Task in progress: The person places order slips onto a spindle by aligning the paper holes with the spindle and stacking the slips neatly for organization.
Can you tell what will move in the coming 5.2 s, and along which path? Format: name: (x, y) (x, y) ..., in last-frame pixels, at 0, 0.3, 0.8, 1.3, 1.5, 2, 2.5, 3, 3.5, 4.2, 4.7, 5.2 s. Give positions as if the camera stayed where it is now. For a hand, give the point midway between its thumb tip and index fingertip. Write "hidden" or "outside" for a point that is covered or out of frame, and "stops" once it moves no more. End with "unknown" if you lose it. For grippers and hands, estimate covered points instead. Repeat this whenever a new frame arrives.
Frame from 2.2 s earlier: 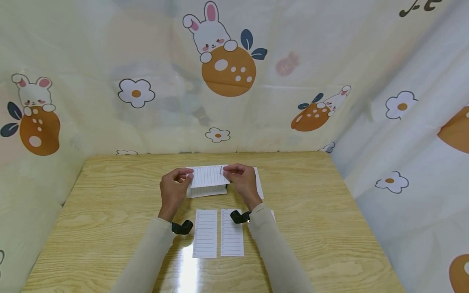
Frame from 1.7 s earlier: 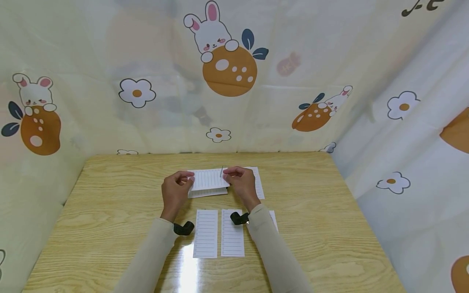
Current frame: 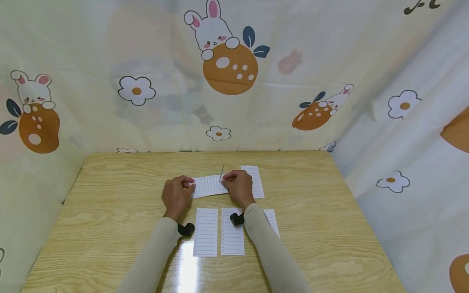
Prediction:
left hand: (203, 182) (203, 182) (201, 181) (202, 183) (203, 186) (205, 196) (207, 204) (205, 218) (205, 228) (207, 235) stops
right hand: (230, 179) (230, 179) (232, 177) (230, 180) (229, 184) (226, 191) (222, 196) (219, 203) (215, 208) stops

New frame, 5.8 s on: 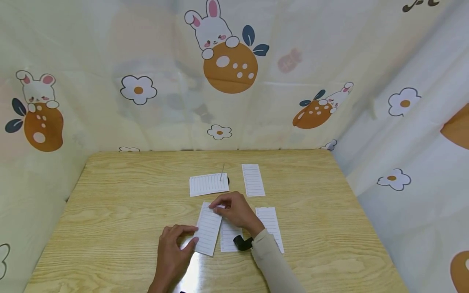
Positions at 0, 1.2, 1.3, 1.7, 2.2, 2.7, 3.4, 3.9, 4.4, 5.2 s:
white lined order slip: (208, 229) (201, 212) (201, 212) (201, 206) (205, 203) (207, 198) (209, 184) (210, 179) (211, 172) (213, 164)
left hand: (206, 232) (200, 221) (200, 220) (197, 214) (198, 208) (198, 200) (200, 187) (200, 180) (201, 172) (203, 163)
right hand: (220, 206) (224, 196) (224, 196) (225, 195) (230, 190) (233, 185) (235, 175) (237, 170) (238, 164) (238, 157)

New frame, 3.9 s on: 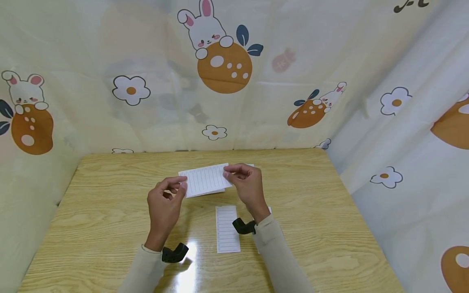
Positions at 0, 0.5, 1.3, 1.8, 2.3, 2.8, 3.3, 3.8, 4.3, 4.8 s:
white lined order slip: (205, 180) (207, 173) (208, 165) (207, 165) (206, 167) (206, 167) (206, 172) (206, 174) (206, 177) (205, 180)
left hand: (195, 181) (197, 173) (198, 164) (197, 164) (197, 166) (197, 167) (197, 170) (197, 172) (197, 175) (198, 178)
right hand: (232, 170) (233, 164) (233, 157) (232, 159) (230, 160) (230, 160) (229, 165) (229, 168) (229, 170) (228, 173)

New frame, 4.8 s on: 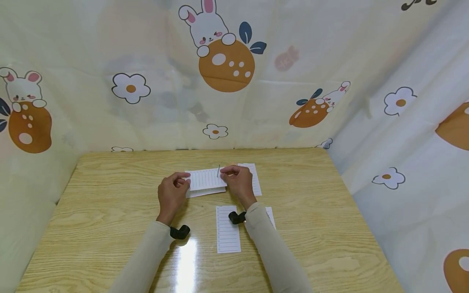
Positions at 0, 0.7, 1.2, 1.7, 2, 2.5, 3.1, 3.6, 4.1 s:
left hand: (198, 177) (199, 181) (199, 182) (200, 183) (200, 183) (199, 184) (203, 188) (211, 200) (219, 214)
right hand: (229, 172) (228, 175) (228, 176) (228, 177) (229, 178) (230, 177) (232, 180) (233, 192) (234, 201)

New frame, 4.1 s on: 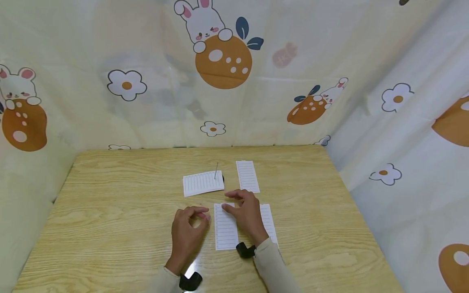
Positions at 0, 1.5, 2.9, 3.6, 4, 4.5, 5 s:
white lined order slip: (226, 226) (226, 227) (227, 225) (222, 216) (220, 211) stops
left hand: (217, 212) (229, 232) (227, 230) (222, 222) (221, 221) (216, 218) (215, 216)
right hand: (232, 198) (234, 204) (240, 206) (242, 200) stops

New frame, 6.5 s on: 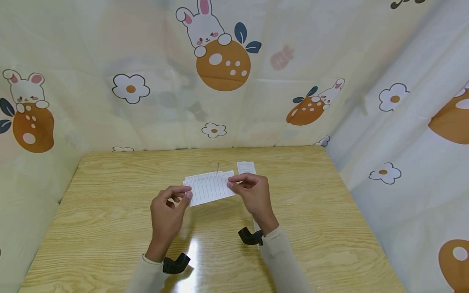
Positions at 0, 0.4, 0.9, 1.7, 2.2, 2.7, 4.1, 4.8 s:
white lined order slip: (209, 188) (208, 180) (207, 170) (207, 162) (207, 163) (206, 164) (206, 172) (205, 176)
left hand: (200, 190) (199, 182) (198, 172) (198, 163) (198, 163) (198, 164) (198, 171) (198, 175)
right hand: (236, 181) (235, 174) (234, 165) (233, 157) (232, 159) (231, 160) (229, 168) (228, 172)

